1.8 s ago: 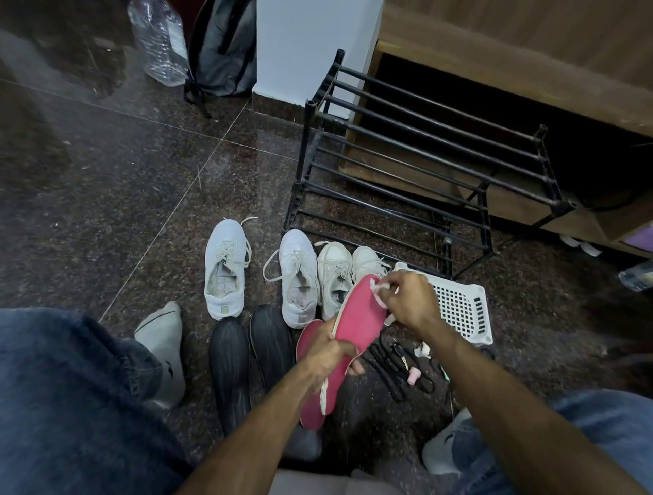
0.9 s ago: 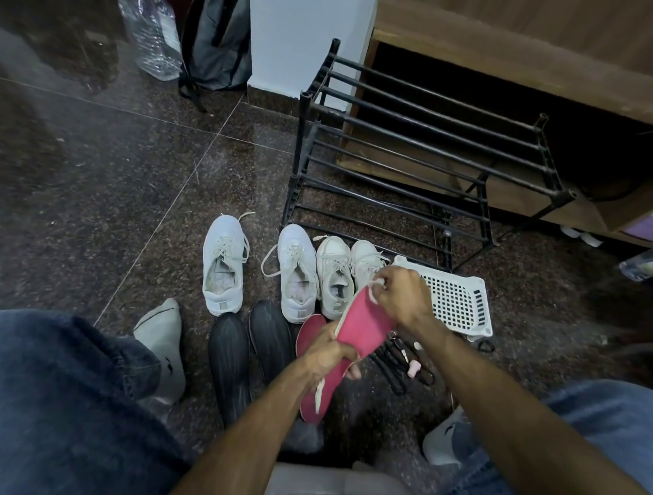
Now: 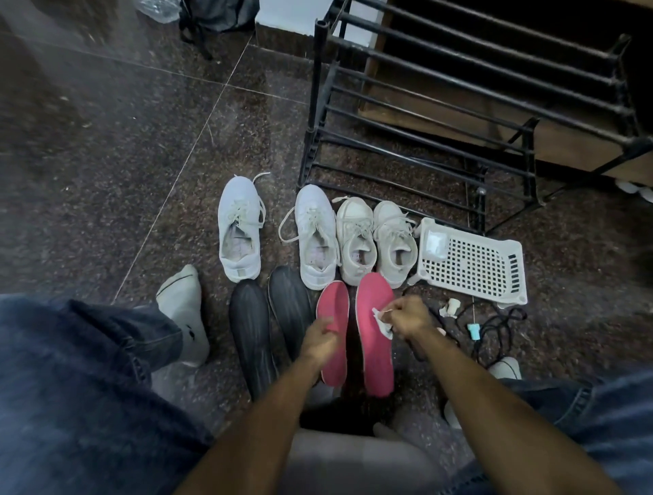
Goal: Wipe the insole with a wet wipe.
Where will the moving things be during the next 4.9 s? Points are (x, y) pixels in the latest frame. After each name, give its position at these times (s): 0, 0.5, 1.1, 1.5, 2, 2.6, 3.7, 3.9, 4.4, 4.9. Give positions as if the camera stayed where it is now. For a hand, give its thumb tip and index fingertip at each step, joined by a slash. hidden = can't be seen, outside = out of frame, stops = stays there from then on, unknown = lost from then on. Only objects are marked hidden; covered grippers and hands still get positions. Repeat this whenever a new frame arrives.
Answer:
white wet wipe: (383, 322) (377, 325) (360, 320) (327, 302) (330, 323) (338, 283) (340, 293) (348, 278) (338, 290) (343, 282)
black insole: (292, 316) (295, 318) (304, 322) (310, 312) (330, 298) (348, 306) (336, 287) (344, 288) (344, 278) (348, 280)
left hand: (339, 341)/(339, 325) (305, 349)/(296, 351) (299, 330)/(300, 335) (319, 314)/(323, 304) (312, 265)/(337, 265) (332, 269)/(361, 275) (316, 249)/(357, 256) (340, 269)/(373, 277) (329, 266)/(368, 273) (333, 268)/(368, 272)
right hand: (380, 321)/(381, 325) (377, 323)/(375, 324) (360, 321)/(360, 321) (323, 299)/(325, 299) (328, 321)/(320, 312) (343, 275)/(340, 274) (344, 287)/(342, 284) (350, 274)/(348, 269) (342, 293)/(339, 287) (344, 282)/(342, 279)

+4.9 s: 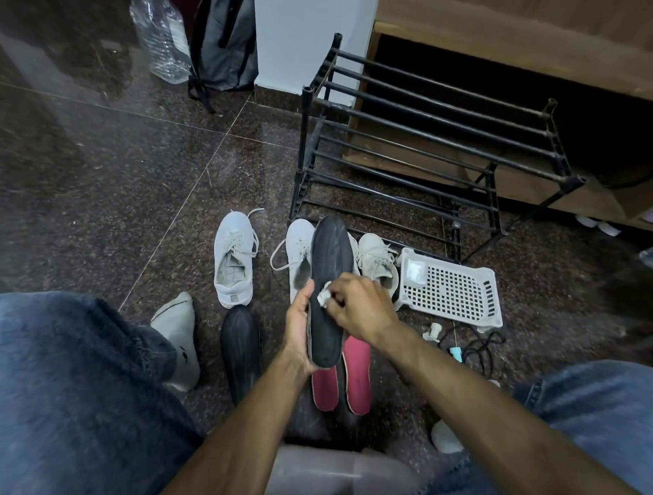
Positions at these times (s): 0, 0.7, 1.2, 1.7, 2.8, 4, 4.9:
white wet wipe: (325, 295) (318, 329) (324, 312) (322, 298) (319, 306) (314, 317) (333, 318)
black insole: (329, 289) (311, 275) (321, 282) (326, 290) (331, 287) (315, 288) (330, 300)
left hand: (317, 283)/(348, 287) (296, 271)/(332, 272) (306, 280)/(343, 284) (316, 289)/(345, 293) (314, 289)/(344, 292) (299, 273)/(339, 277) (318, 282)/(349, 286)
right hand: (326, 294)/(325, 293) (324, 333)/(327, 338) (328, 311)/(329, 311) (326, 300)/(330, 305) (324, 307)/(328, 314) (316, 314)/(316, 306) (336, 317)/(345, 315)

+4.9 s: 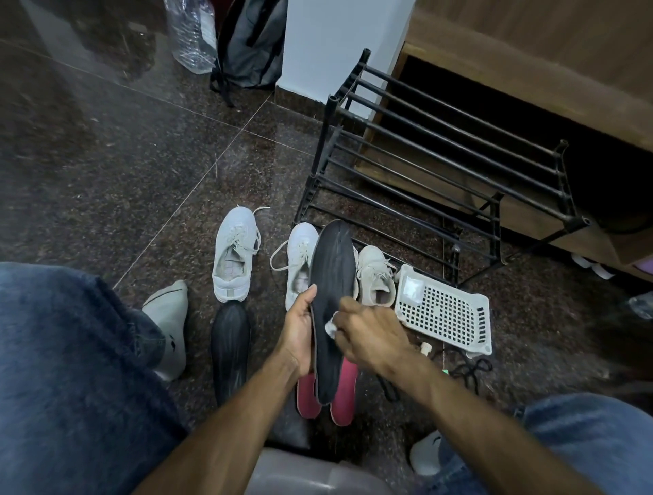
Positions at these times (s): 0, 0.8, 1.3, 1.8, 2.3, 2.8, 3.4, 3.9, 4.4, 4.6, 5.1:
white wet wipe: (332, 327) (347, 293) (357, 274) (353, 277) (358, 279) (377, 272) (347, 309) (346, 298) (358, 270) (347, 303) (328, 341)
black insole: (331, 308) (346, 324) (343, 330) (336, 347) (336, 348) (339, 352) (334, 349) (334, 359) (332, 361) (332, 364) (324, 360)
left hand: (321, 289)/(351, 297) (338, 299)/(365, 309) (335, 307)/(362, 312) (345, 303)/(364, 302) (331, 300)/(362, 310) (335, 306)/(366, 315) (332, 300)/(358, 307) (329, 293)/(357, 299) (327, 293)/(362, 306) (330, 294)/(354, 308) (321, 288)/(349, 295)
right hand: (335, 326)/(343, 325) (360, 291)/(362, 290) (359, 270)/(359, 263) (356, 273)/(358, 274) (361, 276)/(363, 275) (373, 264)/(377, 267) (351, 314)/(354, 309) (349, 309)/(344, 291) (359, 270)/(361, 268) (347, 301)/(345, 292) (330, 338)/(328, 330)

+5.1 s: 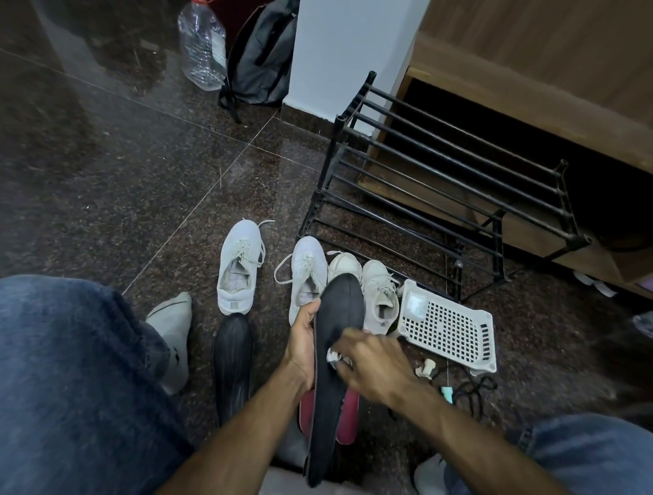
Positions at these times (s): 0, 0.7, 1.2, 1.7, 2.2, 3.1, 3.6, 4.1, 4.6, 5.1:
white wet wipe: (334, 356) (326, 338) (321, 325) (329, 336) (322, 348) (325, 342) (325, 327) (320, 332) (329, 322) (328, 331)
black insole: (330, 376) (334, 383) (323, 360) (325, 362) (318, 361) (321, 364) stops
left hand: (327, 303)/(355, 310) (338, 294)/(353, 302) (312, 288)/(342, 295) (315, 290)/(347, 299) (310, 289)/(343, 298) (308, 289)/(340, 298) (311, 289)/(340, 296) (310, 290)/(340, 296) (310, 288)/(338, 294) (311, 290)/(344, 297)
right hand: (335, 353)/(333, 345) (338, 288)/(338, 282) (326, 326)/(324, 321) (333, 335)/(334, 333) (326, 348)/(324, 348) (328, 341)/(346, 334) (337, 327)/(342, 321) (323, 317)/(327, 329) (331, 325)/(335, 327) (340, 345)/(326, 335)

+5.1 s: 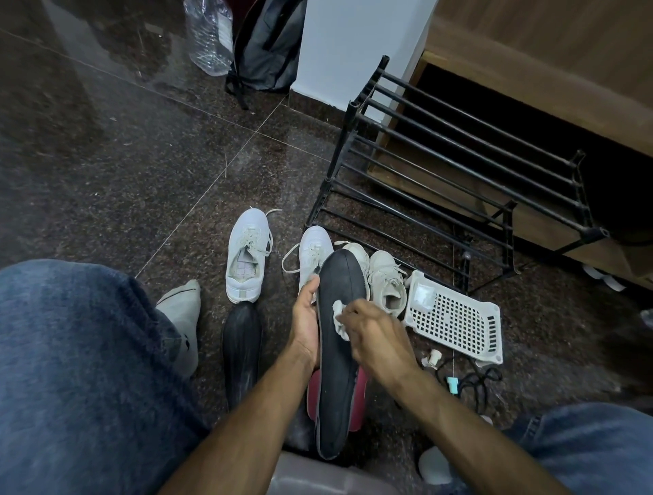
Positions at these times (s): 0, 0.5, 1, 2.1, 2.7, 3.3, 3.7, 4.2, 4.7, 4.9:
white wet wipe: (340, 319) (329, 320) (359, 284) (322, 337) (348, 314) (342, 322) (342, 342) (338, 308) (336, 366) (328, 377)
black insole: (338, 353) (338, 355) (344, 355) (331, 348) (346, 313) (342, 291) (335, 280) (343, 300) (309, 355) (292, 353)
left hand: (324, 279)/(356, 286) (331, 280)/(352, 284) (342, 289)/(367, 295) (311, 277)/(343, 279) (338, 296)/(366, 310) (326, 284)/(356, 295) (316, 275)/(351, 285) (326, 292)/(360, 298) (301, 355)/(306, 350) (283, 361)/(293, 354)
right hand: (352, 333)/(339, 323) (337, 333)/(330, 330) (365, 280)/(361, 274) (328, 331)/(317, 330) (346, 308)/(345, 307) (347, 317)/(346, 317) (346, 332)/(341, 327) (342, 302)/(339, 298) (340, 365)/(331, 368) (338, 374)/(326, 381)

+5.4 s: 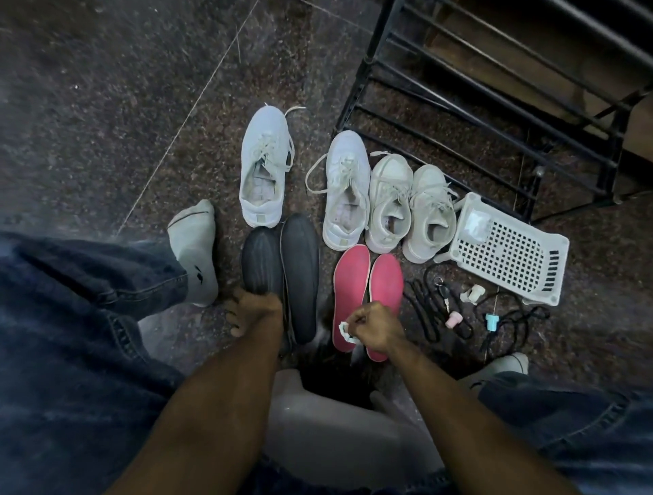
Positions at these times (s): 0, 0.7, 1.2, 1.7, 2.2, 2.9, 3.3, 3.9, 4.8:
white wet wipe: (348, 332) (351, 294) (360, 280) (378, 224) (363, 234) (385, 236) (378, 251) (363, 262) (358, 302)
black insole: (262, 281) (303, 282) (381, 289) (395, 301) (394, 276) (392, 288) (397, 289) (388, 277) (373, 256)
left hand: (268, 297)/(245, 294) (299, 289)/(294, 288) (351, 236)/(380, 245) (369, 236)/(401, 252) (356, 221)/(396, 235) (366, 229)/(399, 241) (362, 230)/(397, 243) (352, 224)/(391, 240) (334, 208)/(384, 228)
right hand: (353, 329)/(344, 330) (352, 295)/(347, 296) (360, 276)/(358, 270) (392, 215)/(382, 209) (373, 226)/(369, 221) (402, 235)/(403, 248) (388, 249)/(392, 256) (373, 266)/(373, 266) (361, 301)/(354, 287)

